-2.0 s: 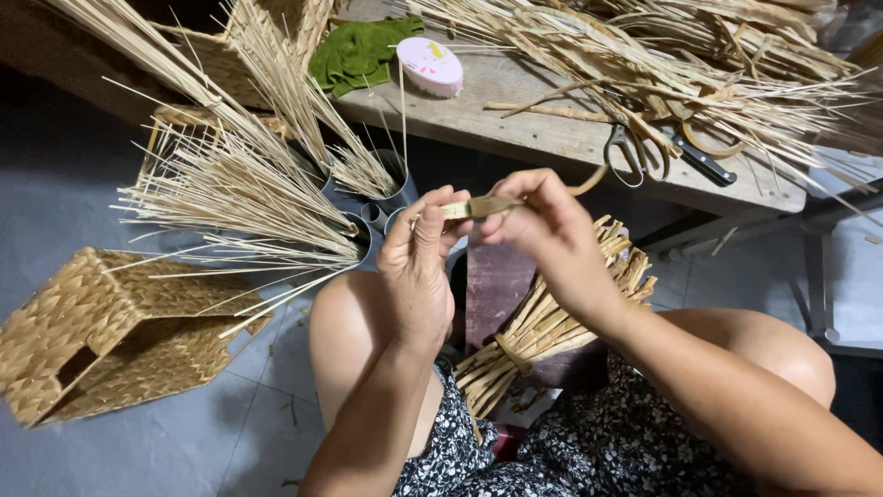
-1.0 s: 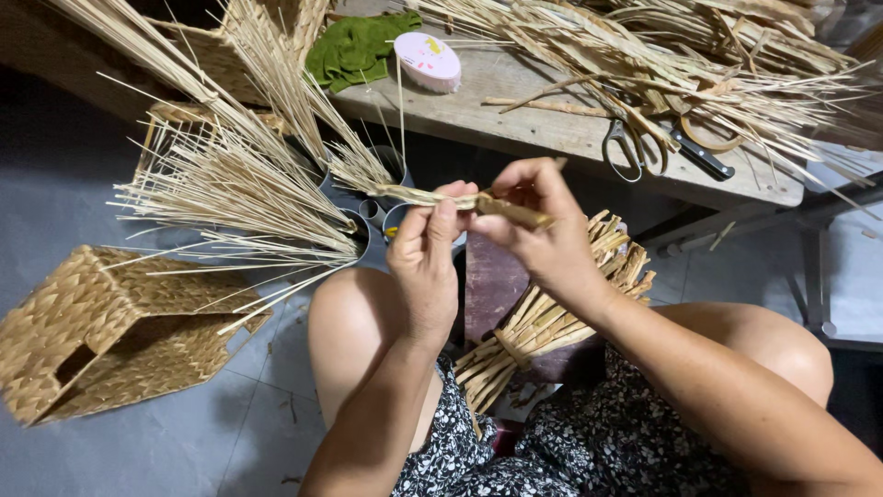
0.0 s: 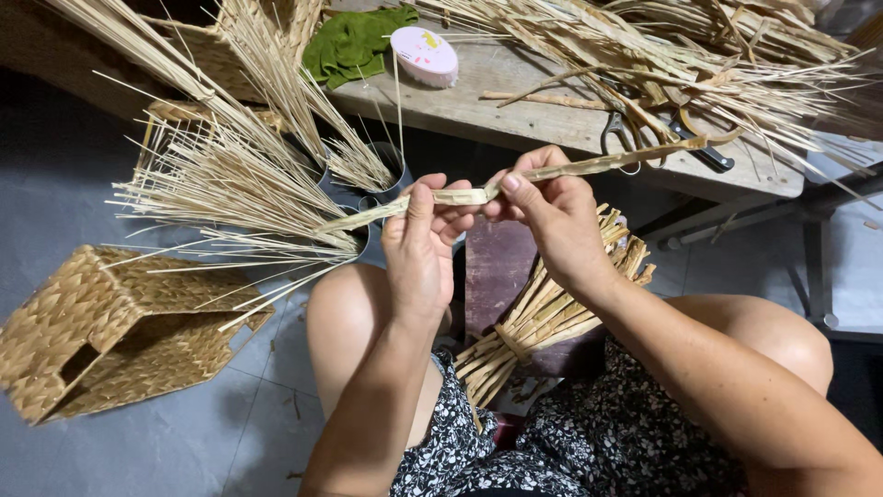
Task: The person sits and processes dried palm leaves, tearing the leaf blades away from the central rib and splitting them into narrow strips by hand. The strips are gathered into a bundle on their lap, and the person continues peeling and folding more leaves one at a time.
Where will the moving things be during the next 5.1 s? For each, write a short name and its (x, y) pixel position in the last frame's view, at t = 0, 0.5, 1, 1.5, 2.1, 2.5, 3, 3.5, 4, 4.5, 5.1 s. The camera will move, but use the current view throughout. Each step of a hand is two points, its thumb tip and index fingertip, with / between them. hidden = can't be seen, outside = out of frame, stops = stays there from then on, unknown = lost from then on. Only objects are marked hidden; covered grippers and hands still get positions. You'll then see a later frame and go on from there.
dried palm leaf strip: (486, 195) (474, 198) (484, 199) (482, 200) (483, 204) (473, 203) (473, 208) (477, 204) (489, 211) (511, 201) (509, 79)
left hand: (423, 188)/(445, 176) (444, 194)/(460, 183) (450, 196)/(460, 191) (435, 198)/(445, 189) (428, 199)/(444, 195) (437, 200)/(449, 197) (453, 203)/(456, 196) (427, 201)/(442, 201) (430, 200)/(442, 194) (496, 244)/(493, 246) (403, 122)/(400, 105)
right hand: (505, 180)/(511, 182) (479, 209)/(499, 190) (502, 188)/(510, 189) (498, 188)/(508, 190) (493, 195)/(495, 190) (507, 187)/(507, 184) (503, 188)/(507, 184) (508, 184)/(512, 179) (527, 191)/(530, 185) (517, 246)/(513, 214) (598, 98)/(591, 103)

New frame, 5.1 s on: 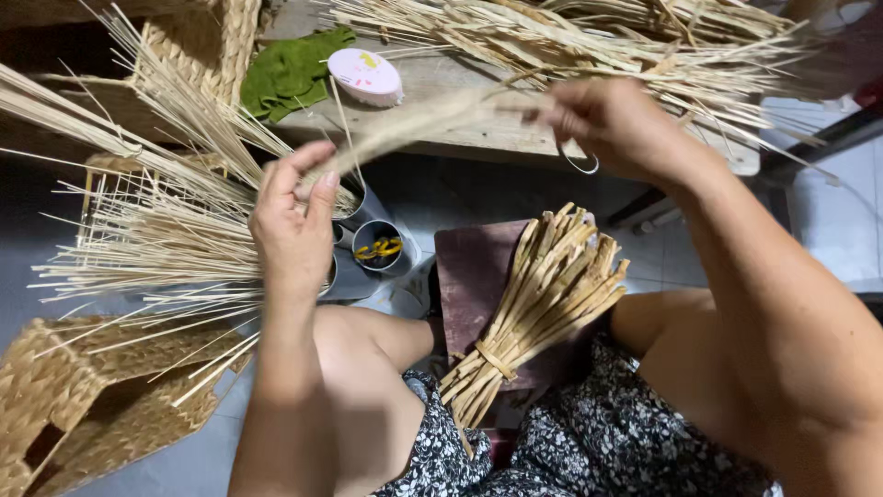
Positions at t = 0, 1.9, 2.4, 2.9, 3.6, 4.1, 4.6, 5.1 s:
dried palm leaf strip: hidden (447, 265) (404, 286) (412, 323) (473, 255) (463, 261) (462, 269) (461, 269)
left hand: (334, 174)/(328, 155) (509, 298)/(505, 287) unknown
right hand: (549, 118)/(543, 122) (451, 297)/(447, 284) (407, 294)/(404, 284) (407, 285)/(405, 276) (486, 260)/(490, 252) (474, 270)/(478, 263) (473, 274)/(480, 268) (474, 275)/(476, 270)

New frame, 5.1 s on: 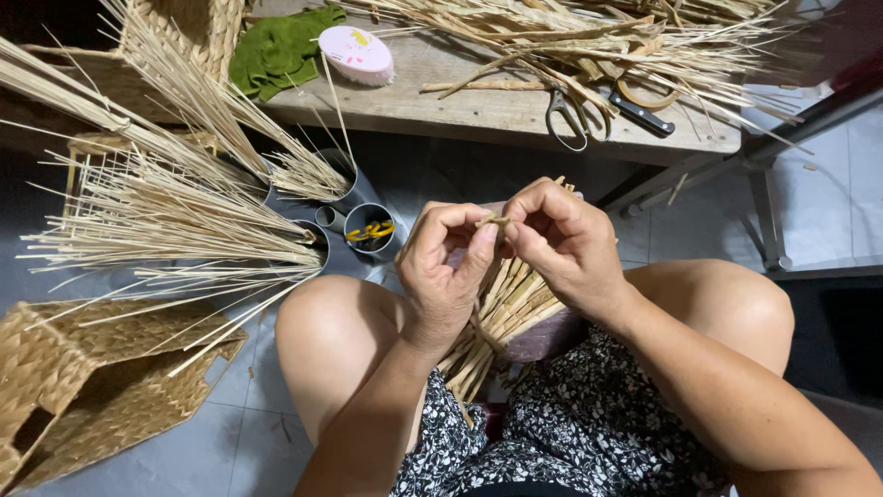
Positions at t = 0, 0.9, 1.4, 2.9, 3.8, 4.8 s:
dried palm leaf strip: (494, 221) (501, 198) (497, 211) (500, 205) (505, 201) (490, 204)
left hand: (492, 226)/(484, 215) (502, 229)/(487, 209) (458, 211)/(472, 193) (457, 207)/(477, 192) (460, 210)/(469, 197) (455, 200)/(469, 197)
right hand: (510, 229)/(512, 224) (546, 190)/(536, 191) (499, 230)/(512, 192) (505, 202)/(517, 199) (524, 193)/(525, 190) (542, 186)/(542, 181)

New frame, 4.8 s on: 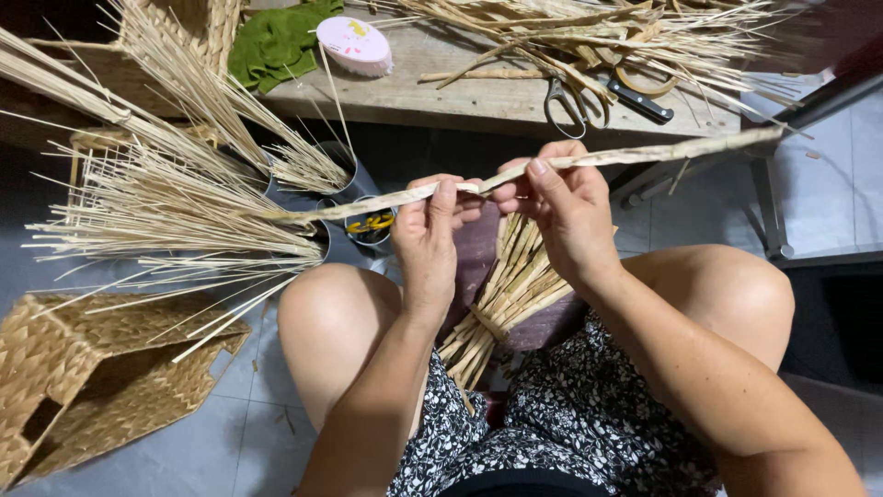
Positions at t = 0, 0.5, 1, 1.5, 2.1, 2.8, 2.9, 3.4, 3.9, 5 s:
dried palm leaf strip: (483, 186) (489, 191) (483, 201) (480, 196) (503, 206) (496, 195) (490, 194) (483, 180) (485, 173) (498, 300)
left hand: (448, 183)/(462, 180) (456, 187)/(468, 185) (455, 191)/(465, 190) (439, 196)/(454, 193) (497, 205)/(489, 200) (463, 194)/(469, 191) (453, 194)/(459, 189) (410, 184)/(420, 181) (382, 182)/(389, 181) (492, 258)/(495, 270)
right hand: (534, 167)/(535, 163) (521, 173)/(522, 175) (494, 198)/(500, 190) (499, 195)/(500, 191) (512, 198)/(518, 200) (515, 193)/(519, 188) (513, 193)/(518, 188) (533, 174)/(540, 172) (567, 159)/(574, 157) (507, 275)/(487, 231)

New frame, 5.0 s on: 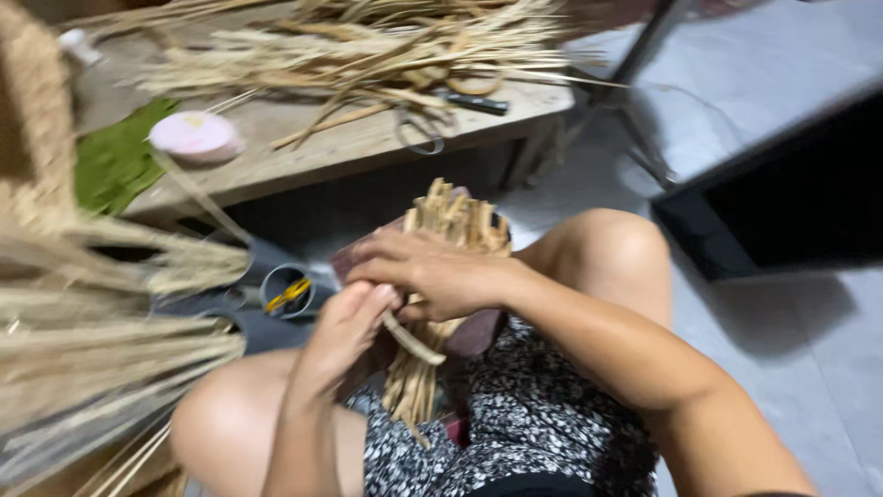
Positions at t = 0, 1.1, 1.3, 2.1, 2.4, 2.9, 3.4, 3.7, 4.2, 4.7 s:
dried palm leaf strip with brown patches: hidden hidden hidden (481, 263) (472, 260) (496, 212) (446, 191) (426, 173) (428, 179) (428, 182)
left hand: (386, 292)/(395, 302) (198, 199)/(190, 190) (223, 222)/(216, 216) (432, 370)/(420, 305) (411, 358)/(412, 306) (407, 366)/(404, 308) (411, 222)/(406, 202) (427, 189)/(412, 175) (417, 194)/(404, 177) (425, 193)/(413, 183)

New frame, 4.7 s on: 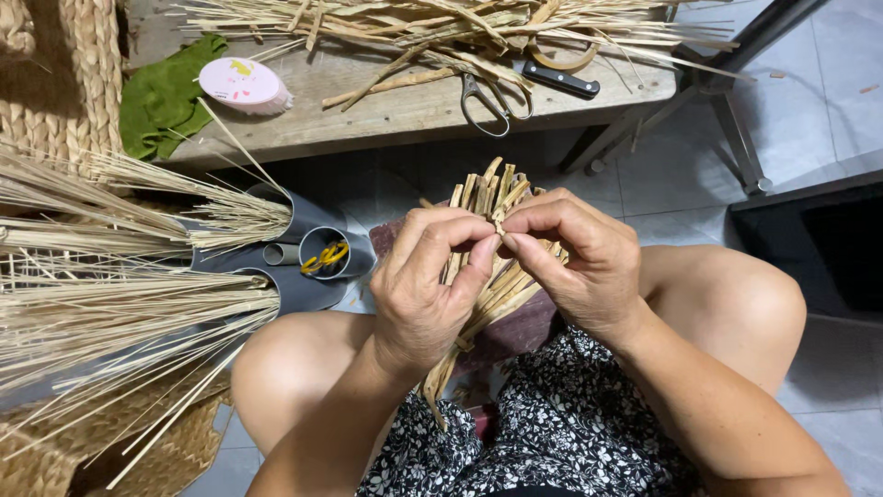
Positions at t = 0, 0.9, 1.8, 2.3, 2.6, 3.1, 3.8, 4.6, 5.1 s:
dried palm leaf strip with brown patches: (498, 221) (502, 234) (493, 214) (480, 208) (493, 196) (478, 207) (480, 192) (480, 196) (491, 194)
left hand: (493, 237)/(482, 226) (495, 237)/(483, 224) (507, 228)/(492, 198) (455, 205)/(473, 189) (467, 207)/(460, 173) (448, 197)/(467, 184) (442, 196)/(459, 188) (454, 194)/(469, 182) (460, 194)/(468, 182)
right hand: (510, 236)/(513, 226) (516, 228)/(512, 228) (533, 205)/(521, 201) (490, 221)/(505, 193) (525, 189)/(527, 179) (494, 213)/(509, 193) (489, 214)/(501, 185) (512, 199)/(514, 185) (526, 185)/(525, 179)

